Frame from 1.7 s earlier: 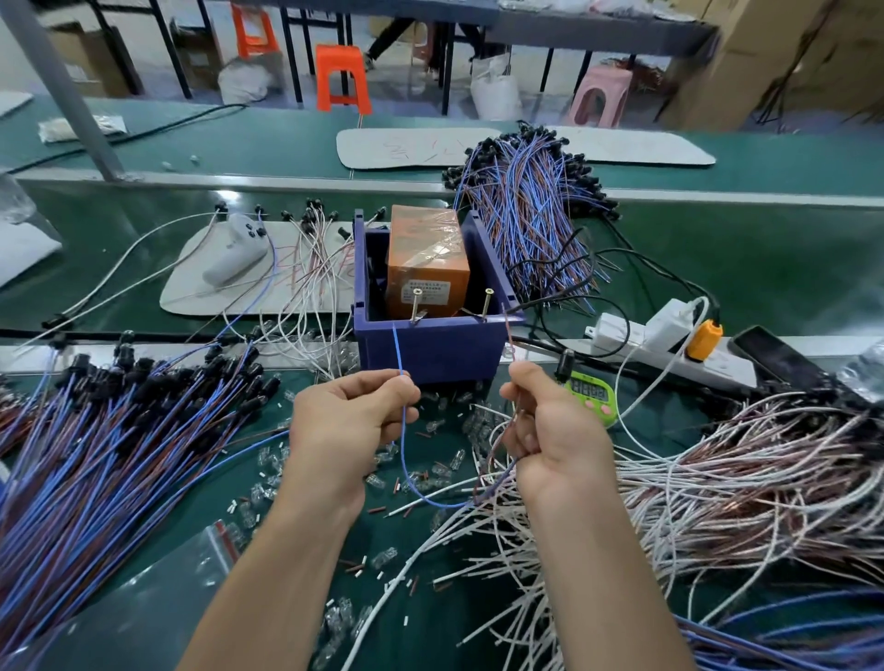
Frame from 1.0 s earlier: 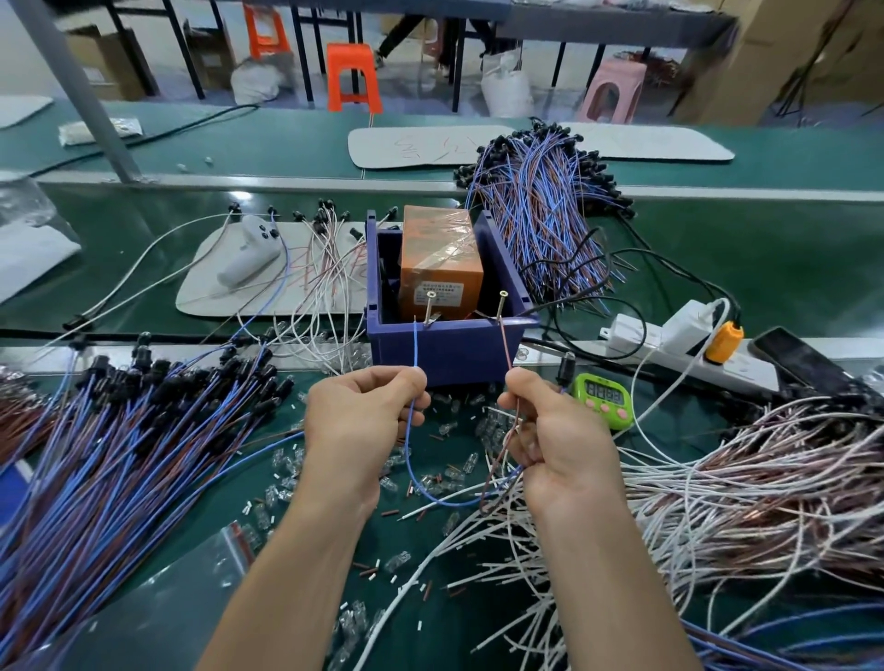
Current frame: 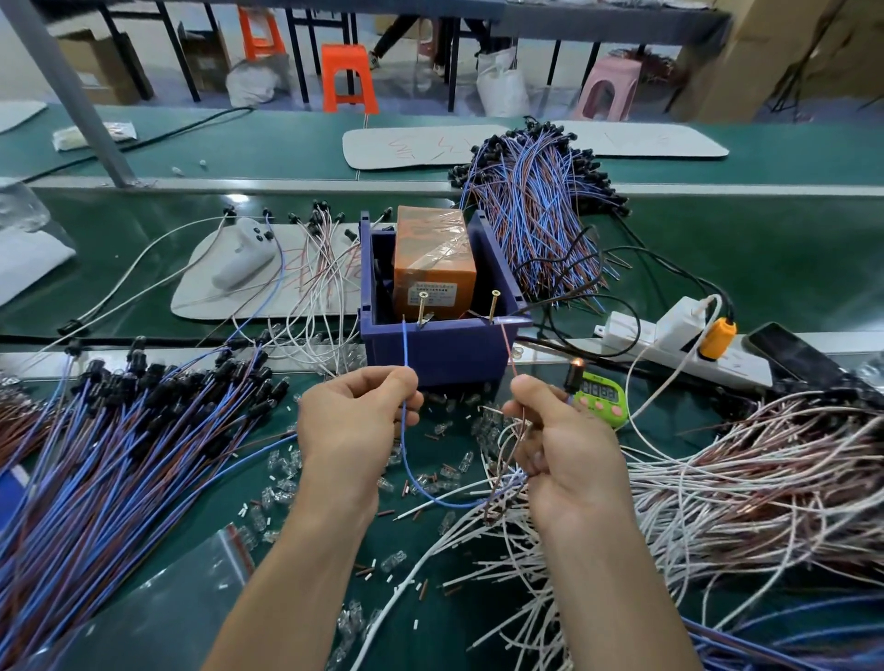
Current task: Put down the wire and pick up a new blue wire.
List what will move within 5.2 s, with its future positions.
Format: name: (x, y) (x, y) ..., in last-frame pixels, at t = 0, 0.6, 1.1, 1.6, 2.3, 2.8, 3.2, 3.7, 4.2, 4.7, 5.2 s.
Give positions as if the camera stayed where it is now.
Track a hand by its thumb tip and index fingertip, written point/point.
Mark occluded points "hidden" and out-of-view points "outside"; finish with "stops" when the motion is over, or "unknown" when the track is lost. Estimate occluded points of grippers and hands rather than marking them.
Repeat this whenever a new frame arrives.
blue and brown wire with black bulb socket: (453, 505) (500, 572) (745, 618) (798, 658) hidden hidden hidden hidden hidden hidden hidden
blue and brown wire with black bulb socket: hidden hidden hidden hidden hidden hidden hidden hidden (120, 456) (185, 420) (312, 407)
left hand: (410, 372)/(418, 373) (530, 443)/(543, 451) (617, 510)/(637, 529) (679, 618)/(680, 629) (662, 527)/(666, 525) (338, 442)/(353, 460) (180, 480)/(141, 435) (175, 482)/(140, 437) (170, 474)/(138, 436) (186, 451)/(174, 434) (174, 455)/(163, 442)
right hand: (511, 384)/(521, 393) (534, 464)/(538, 476) outside outside (717, 516)/(700, 535) (367, 471)/(351, 481) (229, 438)/(182, 387) (214, 418)/(190, 421) (155, 423)/(138, 422) (278, 278)/(252, 291) (460, 259)/(436, 286)

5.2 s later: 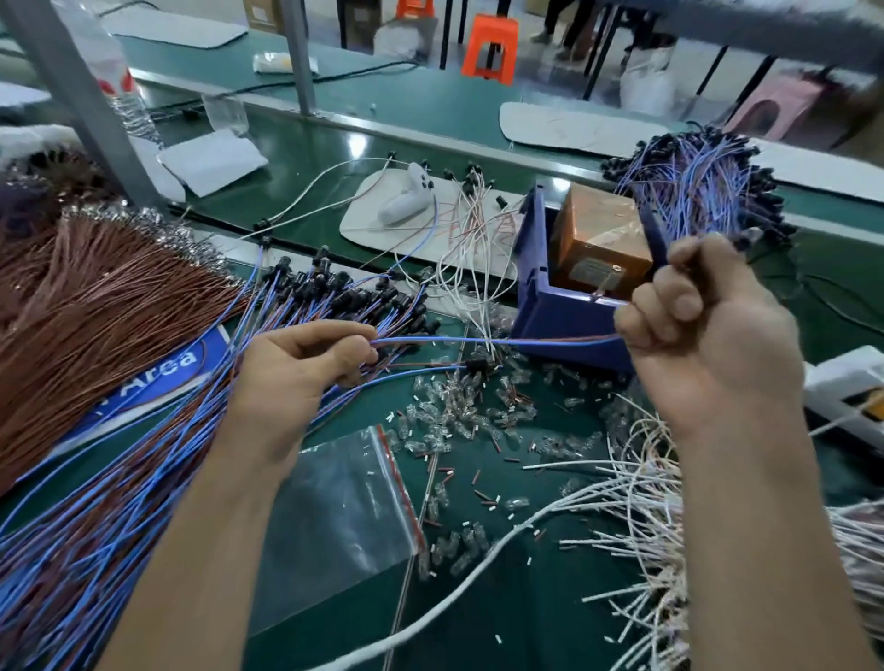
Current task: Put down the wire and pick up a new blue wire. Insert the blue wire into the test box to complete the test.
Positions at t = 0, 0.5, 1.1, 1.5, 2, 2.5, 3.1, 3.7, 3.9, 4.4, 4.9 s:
blue and brown wire with black bulb socket: (511, 340) (566, 564) (602, 573) (626, 587) (590, 569) (595, 519) (590, 453) (587, 460) (588, 463) (603, 464) (608, 468)
left hand: (370, 350)/(378, 333) (541, 416)/(551, 401) (508, 380)/(510, 367) (460, 360)/(463, 348) (598, 404)/(611, 400) (575, 359)/(591, 374) (561, 329)/(584, 333) (563, 323)/(577, 338) (563, 320)/(575, 339) (576, 313)/(597, 310) (575, 312)/(596, 309)
right hand: (696, 239)/(678, 258) (532, 409)/(512, 415) (555, 412)/(541, 424) (586, 429)/(576, 453) (598, 417)/(583, 433) (651, 401)/(659, 414) (651, 354)/(650, 366) (640, 354)/(645, 370) (638, 355)/(647, 371) (647, 354)/(655, 367) (646, 354)/(657, 371)

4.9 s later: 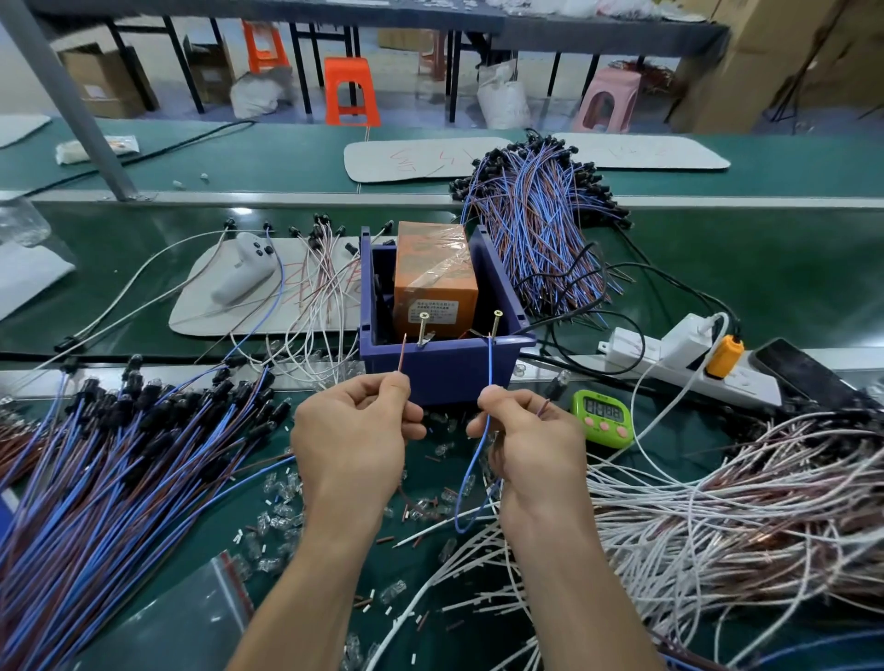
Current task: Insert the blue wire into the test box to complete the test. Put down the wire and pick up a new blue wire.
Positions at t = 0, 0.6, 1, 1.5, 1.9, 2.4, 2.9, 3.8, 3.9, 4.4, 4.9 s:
blue and brown wire with black bulb socket: (461, 530) (475, 521) (475, 516) (468, 523) (467, 527) (468, 529) (483, 602) (652, 573) (692, 575) outside hidden
left hand: (399, 369)/(410, 365) (394, 372)/(407, 385) (389, 369)/(401, 369) (392, 371)/(406, 382) (398, 370)/(409, 368) (413, 371)/(423, 365) (455, 418)/(469, 422) (505, 471)/(518, 491) (531, 500)/(542, 515) outside (742, 644)/(751, 634)
right hand: (483, 389)/(485, 411) (509, 389)/(515, 408) (509, 383)/(509, 401) (498, 387)/(503, 407) (493, 389)/(495, 408) (491, 392)/(494, 409) (481, 434)/(480, 461) (877, 554)/(844, 531) outside outside outside

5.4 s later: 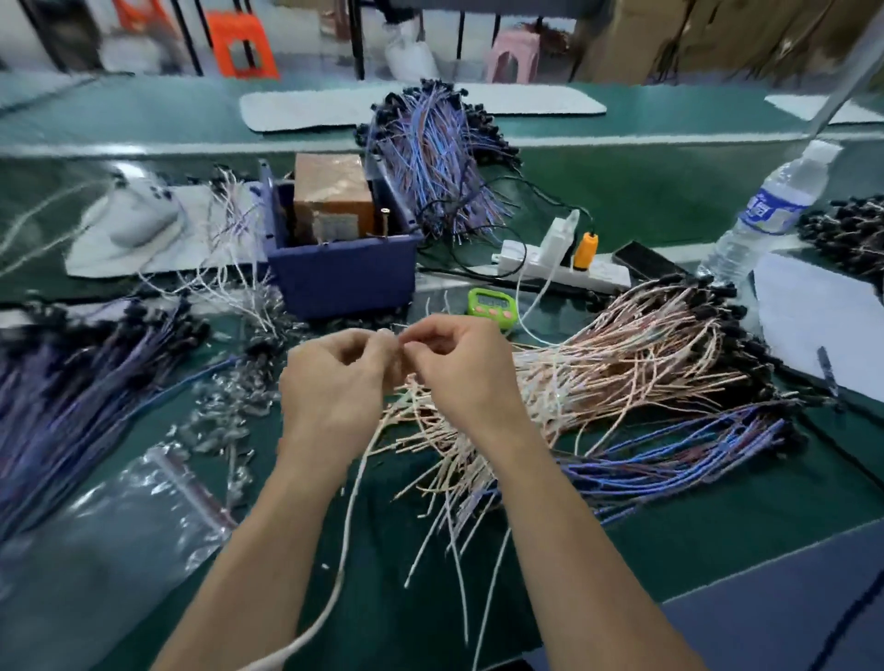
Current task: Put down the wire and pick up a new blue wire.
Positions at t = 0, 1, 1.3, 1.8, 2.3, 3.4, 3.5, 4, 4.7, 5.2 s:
blue and brown wire with black bulb socket: hidden (97, 396) (129, 349) (288, 320) (320, 343) (337, 329) (352, 435) (308, 347) (367, 455) (341, 460)
left hand: (390, 337)/(406, 343) (108, 395)/(103, 365) (136, 375)/(128, 353) (239, 347)/(243, 345) (270, 317)/(277, 317) (316, 351)/(317, 342) (310, 349)/(306, 336) (304, 341)/(297, 333) (269, 331)/(270, 340) (266, 328)/(267, 337)
right hand: (408, 350)/(395, 348) (185, 359)/(154, 368) (219, 303)/(201, 309) (322, 309)/(325, 274) (327, 381)/(306, 272) (317, 339)/(302, 352) (308, 343)/(301, 361) (301, 342)/(311, 355) (320, 367)/(329, 386) (299, 373)/(302, 385)

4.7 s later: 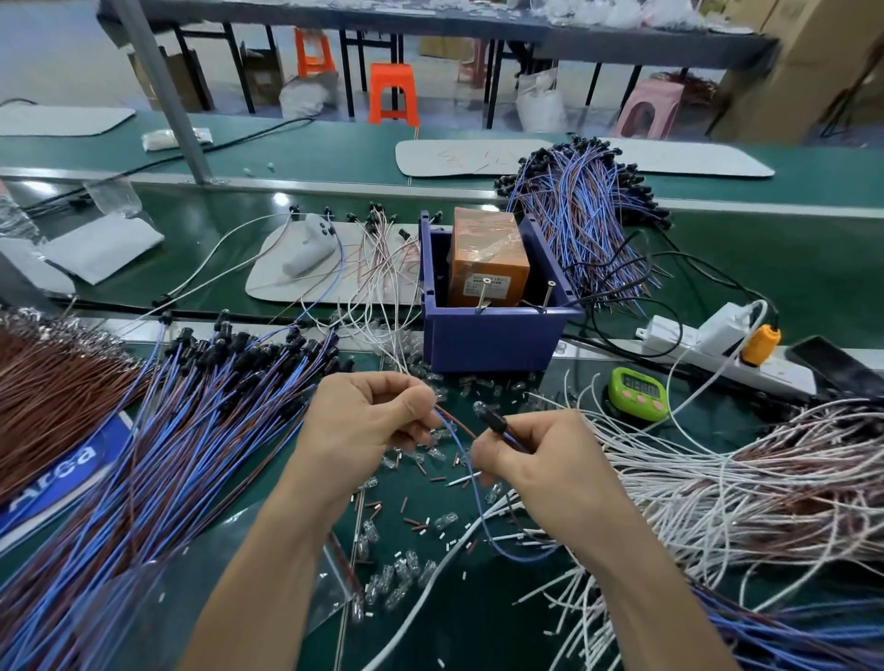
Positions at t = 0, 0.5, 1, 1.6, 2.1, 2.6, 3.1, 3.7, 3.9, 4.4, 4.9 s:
blue and brown wire with black bulb socket: (514, 556) (484, 552) (499, 545) (499, 545) (516, 530) (501, 519) (496, 482) (494, 486) (498, 497) (503, 475) (496, 460)
left hand: (429, 394)/(431, 405) (426, 390)/(427, 400) (491, 421)/(494, 398) (519, 393)/(515, 382) (543, 414)/(531, 402) (507, 380)/(499, 364) (402, 361)/(396, 350) (513, 405)/(520, 395) (518, 408)/(525, 405) (463, 339)/(468, 349) (448, 326)/(450, 318)
right hand: (473, 443)/(477, 463) (449, 442)/(451, 456) (482, 410)/(477, 420) (567, 402)/(532, 394) (528, 411)/(537, 415) (572, 383)/(533, 403) (628, 401)/(606, 409) (492, 432)/(497, 417) (499, 413)/(505, 410) (558, 370)/(564, 375) (544, 355)/(547, 366)

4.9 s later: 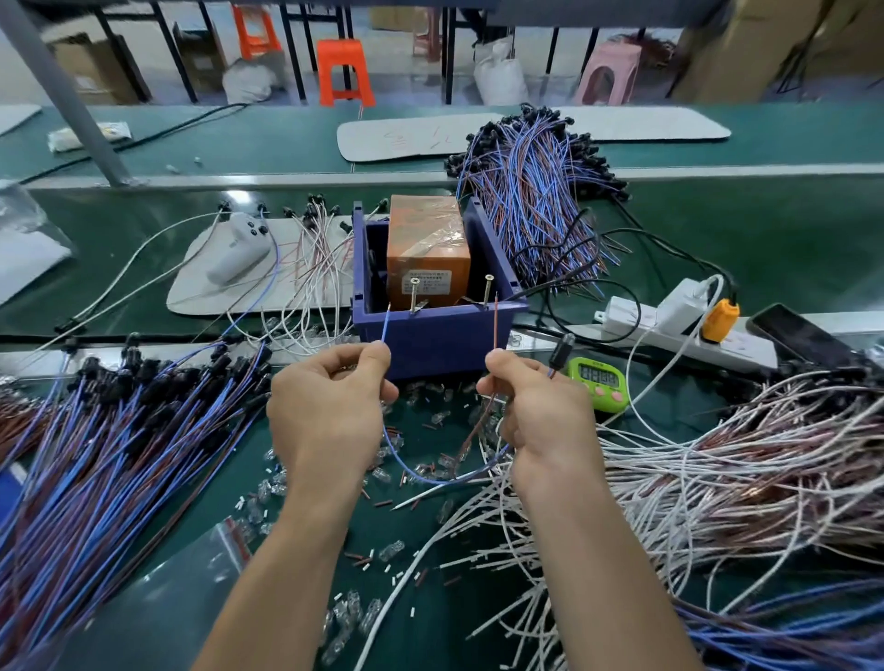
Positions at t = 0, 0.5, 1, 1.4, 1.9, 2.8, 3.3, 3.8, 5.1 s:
blue and brown wire with black bulb socket: (439, 481) (439, 479) (440, 479) (450, 486) (569, 610) (807, 644) hidden hidden hidden
left hand: (377, 336)/(376, 327) (376, 354)/(390, 347) (396, 347)/(406, 348) (375, 358)/(386, 355) (538, 411)/(555, 426) (675, 618)/(696, 640) (556, 471)/(576, 478) (131, 423)/(158, 484) (67, 372)/(85, 353)
right hand: (489, 357)/(492, 370) (476, 357)/(484, 368) (475, 357)/(478, 369) (498, 371)/(505, 387) (597, 445)/(583, 450) outside (562, 471)/(593, 536) (232, 396)/(249, 450) (235, 375)/(254, 426)

